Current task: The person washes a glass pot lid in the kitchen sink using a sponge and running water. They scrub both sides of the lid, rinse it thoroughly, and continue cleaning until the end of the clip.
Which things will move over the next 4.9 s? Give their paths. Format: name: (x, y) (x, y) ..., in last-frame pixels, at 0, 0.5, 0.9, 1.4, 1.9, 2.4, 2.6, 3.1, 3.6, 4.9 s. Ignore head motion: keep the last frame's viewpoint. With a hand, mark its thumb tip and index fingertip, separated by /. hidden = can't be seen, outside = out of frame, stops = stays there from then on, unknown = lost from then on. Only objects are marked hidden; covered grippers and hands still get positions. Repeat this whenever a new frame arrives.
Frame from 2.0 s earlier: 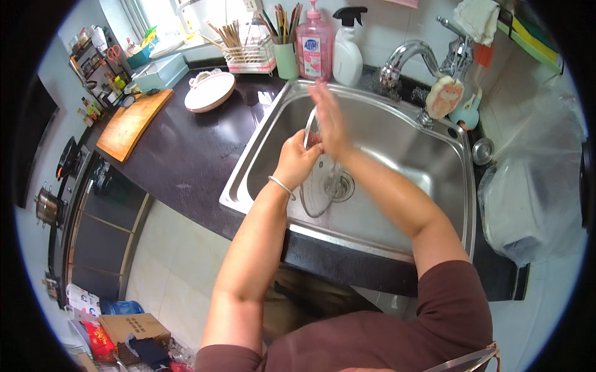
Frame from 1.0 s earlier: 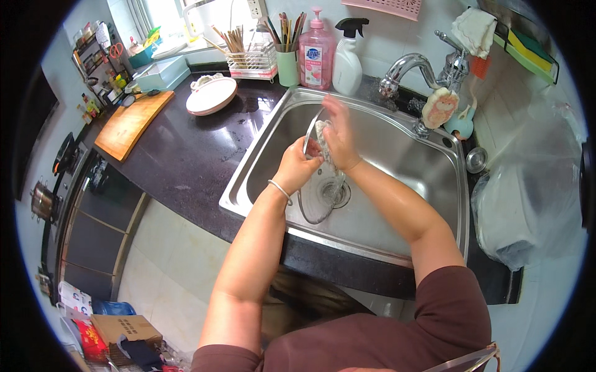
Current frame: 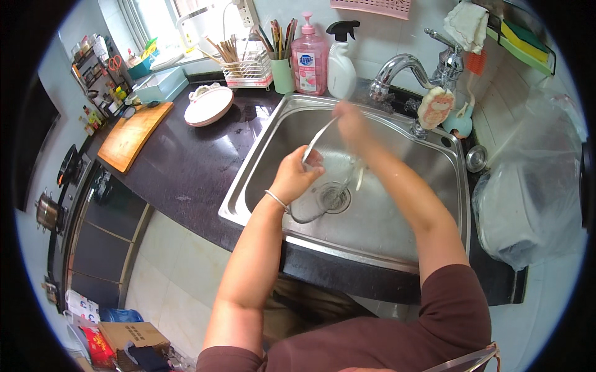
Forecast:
glass pot lid with white handle: (326, 169) (328, 169) (329, 169) (331, 171) (326, 173) (356, 189) (366, 176) (341, 182) (335, 191) (318, 177)
white dishcloth: (341, 146) (350, 148) hidden hidden hidden (400, 168) (415, 164) (407, 178) (325, 191) (309, 158)
left hand: (322, 172)/(317, 159) (323, 173)/(322, 160) (324, 172)/(323, 160) (328, 169)/(329, 159) (333, 173)/(334, 165) (341, 190)/(326, 179) (321, 176)/(301, 175) (306, 175)/(307, 151) (304, 178)/(303, 158) (298, 142)/(295, 140)
right hand: (337, 121)/(333, 116) (340, 116)/(336, 100) (346, 104)/(346, 97) (342, 101)/(346, 93) (326, 129)/(353, 108) (396, 157)/(400, 141) (419, 156)/(415, 129) (392, 152)/(403, 153) (326, 198)/(323, 173) (303, 164)/(301, 163)

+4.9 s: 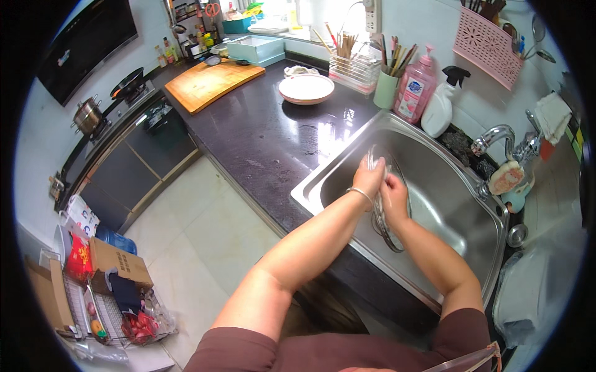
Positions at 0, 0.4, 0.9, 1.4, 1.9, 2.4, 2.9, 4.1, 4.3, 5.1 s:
glass pot lid with white handle: (386, 197) (394, 201) (390, 194) (394, 212) (392, 212) (400, 220) (400, 223) (394, 215) (401, 216) (404, 214)
white dishcloth: (386, 177) (405, 229) (389, 204) (474, 198) (527, 146) (424, 217) (400, 201) (386, 193) (401, 194) (422, 171)
left hand: (382, 157)/(377, 154) (391, 178)/(385, 156) (380, 174)/(377, 152) (377, 187)/(383, 161) (373, 185)/(375, 165) (380, 198)/(385, 180) (385, 198)/(388, 183) (379, 195)/(384, 173) (384, 197)/(387, 173) (387, 195)/(396, 176)
right hand: (378, 180)/(376, 178) (404, 227)/(406, 223) (390, 207)/(390, 200) (478, 190)/(477, 171) (541, 124)/(527, 113) (428, 202)/(424, 198) (397, 198)/(406, 185) (388, 197)/(388, 186) (403, 187)/(405, 177) (419, 176)/(421, 167)

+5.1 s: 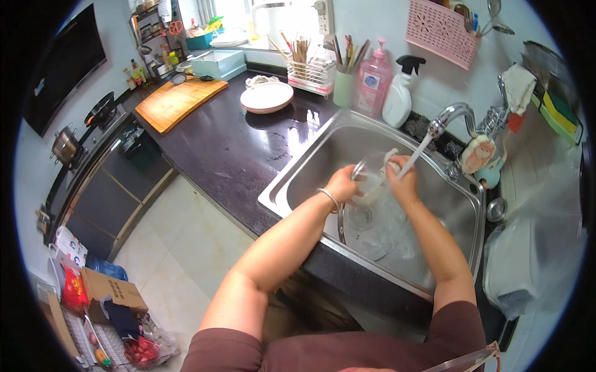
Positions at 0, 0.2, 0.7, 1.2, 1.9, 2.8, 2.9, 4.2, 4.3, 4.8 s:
glass pot lid with white handle: (377, 206) (378, 218) (386, 214) (392, 210) (373, 203) (388, 200) (386, 201) (372, 189) (367, 189) (365, 187)
white dishcloth: (390, 162) (374, 161) (401, 158) (427, 168) (369, 207) (434, 170) (434, 170) hidden hidden hidden
left hand: (357, 190)/(364, 171) (372, 187)/(377, 179) (381, 185)/(379, 184) (383, 182)/(378, 182) (349, 176)/(346, 174) (373, 177)/(365, 179) (372, 175)/(366, 180) (365, 161)/(362, 168) (369, 166)/(365, 167) (367, 176)/(361, 168)
right hand: (388, 168)/(389, 159) (377, 182)/(375, 170) (399, 173)/(401, 167) (425, 169)/(428, 162) (361, 206)/(360, 193) (425, 177)/(427, 169) (423, 174)/(425, 166) (370, 158)/(370, 149) (378, 149)/(377, 145) (371, 159)/(370, 151)

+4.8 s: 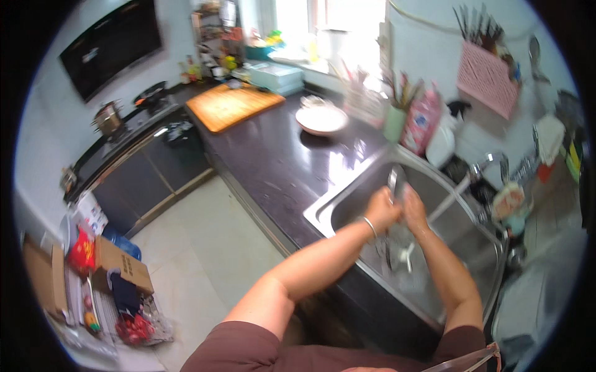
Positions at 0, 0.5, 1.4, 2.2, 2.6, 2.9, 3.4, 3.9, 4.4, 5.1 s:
glass pot lid with white handle: (397, 219) (404, 217) (415, 231) (405, 224) (400, 230) (403, 228) (411, 231) (413, 231) (415, 229) (405, 237)
left hand: (400, 209)/(396, 201) (399, 215)/(400, 205) (415, 234)/(420, 222) (399, 234)/(413, 198) (405, 231)/(418, 210) (404, 237)/(419, 203) (408, 236)/(423, 203) (414, 235)/(427, 210) (412, 232)/(422, 206) (410, 233)/(418, 214)
right hand: (406, 194)/(405, 186) (410, 190)/(414, 179) (463, 190)/(453, 193) (419, 178)/(426, 166) (432, 177)/(430, 186) (427, 174)/(426, 169) (435, 173)/(431, 167) (451, 181)/(444, 192) (436, 176)/(432, 173) (418, 188)/(414, 186)

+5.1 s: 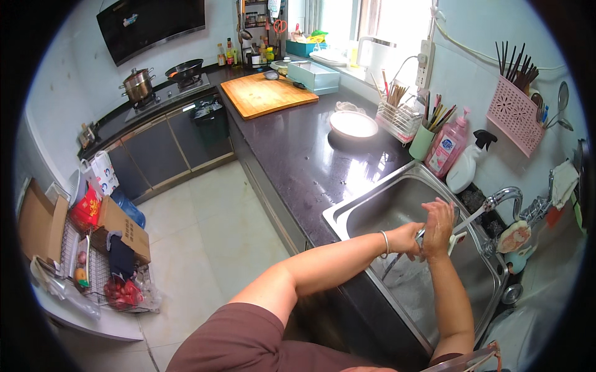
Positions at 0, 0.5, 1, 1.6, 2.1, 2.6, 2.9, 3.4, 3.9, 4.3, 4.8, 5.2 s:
glass pot lid with white handle: (415, 255) (414, 255) (411, 253) (411, 241) (415, 247) (426, 248) (421, 250) (426, 261) (423, 263) (428, 263) (421, 256) (418, 250)
white dishcloth: hidden hidden hidden (404, 279) (444, 217) (436, 265) (463, 215) hidden hidden hidden hidden hidden
left hand: (422, 252)/(432, 235) (423, 250)/(438, 234) (418, 242)/(431, 227) (410, 230)/(418, 208) (411, 239)/(425, 217) (413, 236)/(429, 215) (410, 248)/(432, 228) (419, 260)/(441, 242) (417, 259)/(435, 244) (415, 261)/(434, 252) (414, 255)/(430, 241) (417, 250)/(429, 234)
right hand: (439, 210)/(434, 206) (457, 206)/(454, 214) (423, 196)/(426, 197) (425, 254)/(425, 253) (467, 205)/(460, 206) (458, 228)/(449, 231) (476, 205)/(467, 207) (453, 201)/(451, 218) (418, 210)/(426, 220) (455, 199)/(455, 214) (456, 207)/(452, 220) (426, 200)/(427, 209)

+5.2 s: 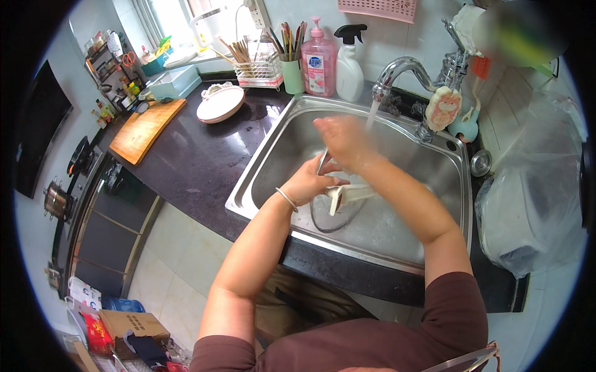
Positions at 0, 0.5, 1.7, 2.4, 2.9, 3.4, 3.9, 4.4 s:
glass pot lid with white handle: (341, 180) (340, 181) (334, 178) (333, 166) (363, 179) (348, 193) stops
white dishcloth: hidden hidden hidden hidden (379, 179) (400, 199) (355, 180) (313, 193)
left hand: (338, 182)/(344, 159) (336, 185)/(343, 153) (333, 186)/(339, 151) (330, 187)/(334, 141) (334, 199)/(362, 175) (321, 204)/(320, 191) (306, 193)/(302, 194) (306, 190)/(309, 196)
right hand: (311, 131)/(323, 138) (335, 112)/(333, 111) (306, 134)/(313, 132) (360, 135)/(344, 139) (382, 139)/(366, 156) (383, 177)/(387, 176) (351, 187)/(355, 169) (314, 215)/(312, 195)

